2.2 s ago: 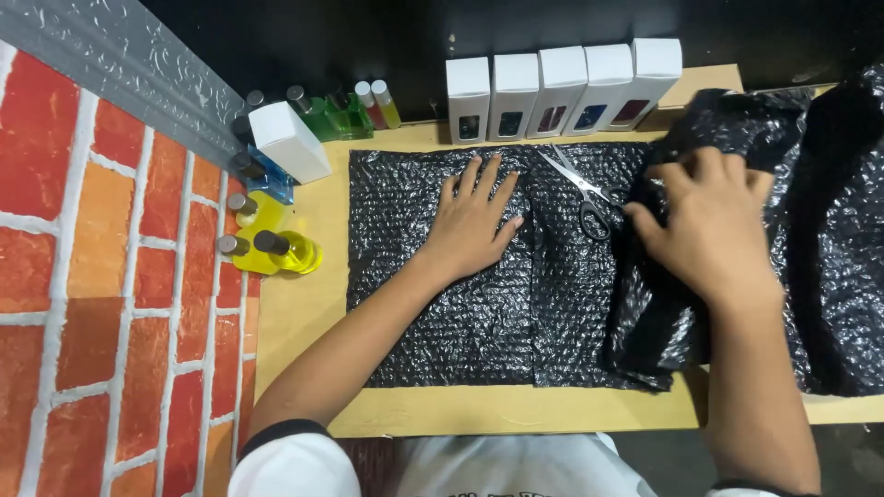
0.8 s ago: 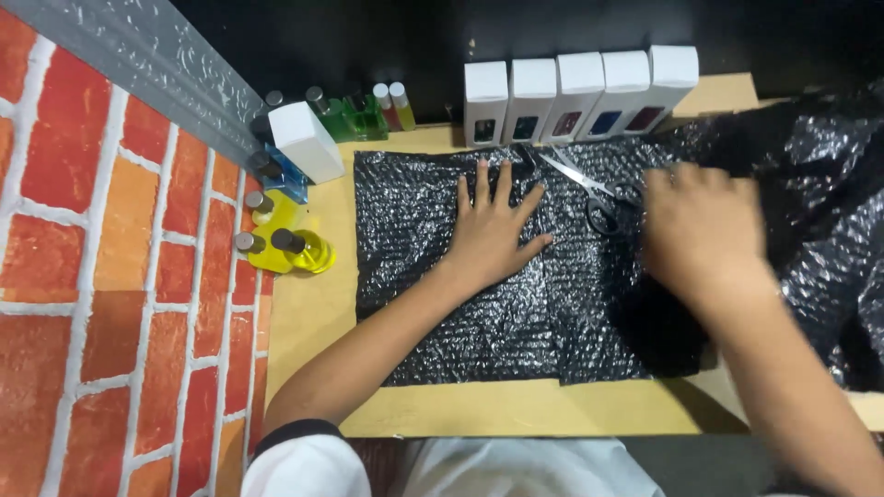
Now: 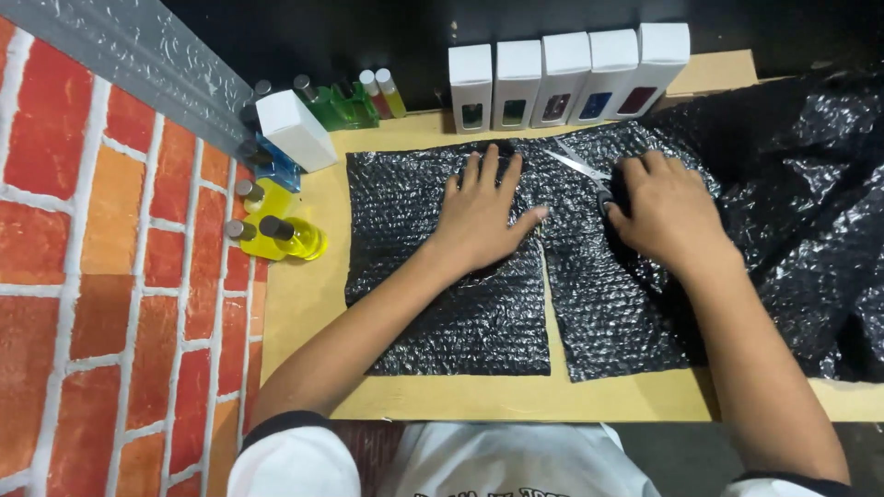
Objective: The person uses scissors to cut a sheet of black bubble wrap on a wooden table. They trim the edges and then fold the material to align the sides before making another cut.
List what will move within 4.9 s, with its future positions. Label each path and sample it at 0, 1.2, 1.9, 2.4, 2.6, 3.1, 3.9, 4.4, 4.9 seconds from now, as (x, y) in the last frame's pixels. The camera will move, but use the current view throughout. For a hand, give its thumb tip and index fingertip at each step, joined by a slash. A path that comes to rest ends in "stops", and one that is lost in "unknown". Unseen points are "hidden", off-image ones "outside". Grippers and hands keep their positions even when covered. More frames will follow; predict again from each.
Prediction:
black-handled scissors: (597, 175) (597, 175) (606, 178) (581, 175) (588, 158) (597, 170) (577, 187) (587, 188) (585, 190)
left hand: (545, 214)/(517, 164) (503, 229)/(509, 164) (522, 191)/(528, 144) (511, 174)/(516, 135) (511, 178)/(520, 138) (531, 190)/(534, 163) (530, 149)/(525, 147) (532, 147)/(531, 146) (529, 145)/(532, 139)
right hand: (612, 210)/(625, 170) (605, 205)/(626, 177) (621, 194)/(625, 165) (578, 205)/(569, 165) (584, 209)/(578, 166) (593, 194)/(593, 161) (594, 194)/(558, 204) (609, 200)/(563, 203) (614, 199)/(562, 207)

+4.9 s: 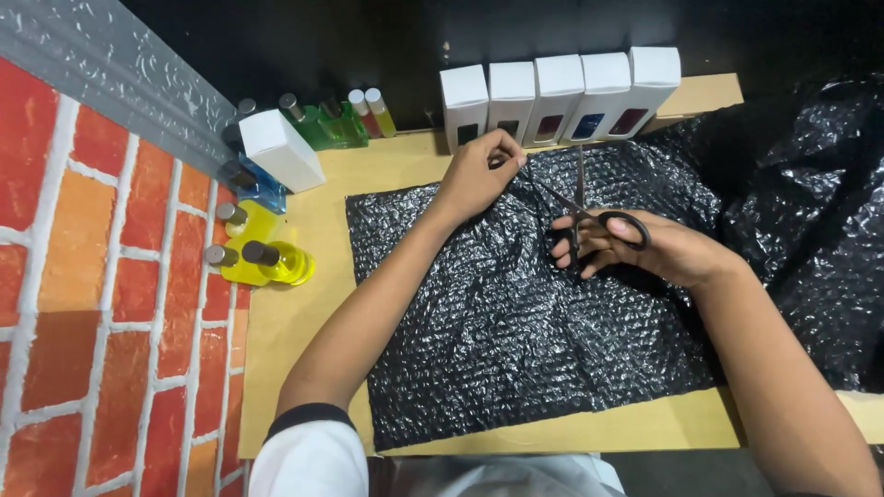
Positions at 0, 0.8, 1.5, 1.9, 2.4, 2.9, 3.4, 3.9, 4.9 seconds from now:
black-handled scissors: (581, 213) (583, 221) (566, 231) (562, 227) (555, 225) (551, 218) stops
left hand: (521, 166)/(524, 159) (525, 157)/(530, 152) (518, 160)/(530, 143) stops
right hand: (613, 223)/(557, 229) (607, 230)/(559, 233) (575, 243)/(548, 251) (566, 246)/(546, 245) (556, 247)/(542, 241) (554, 236)/(544, 223) (554, 224)/(541, 217) stops

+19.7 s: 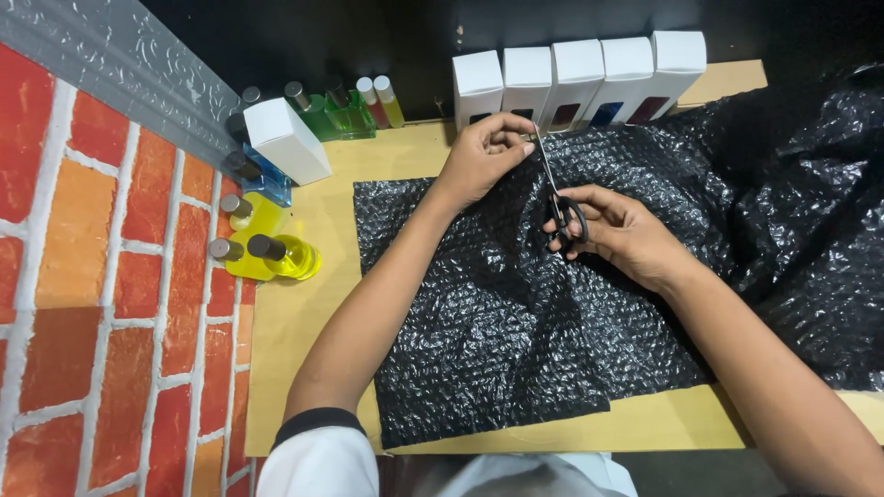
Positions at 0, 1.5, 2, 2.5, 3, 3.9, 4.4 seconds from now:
right hand: (573, 231)/(556, 199) (568, 230)/(555, 200) (567, 229)/(554, 200) (578, 225)/(555, 201) (576, 240)/(553, 210) (588, 243)/(564, 211) (573, 240)/(555, 207)

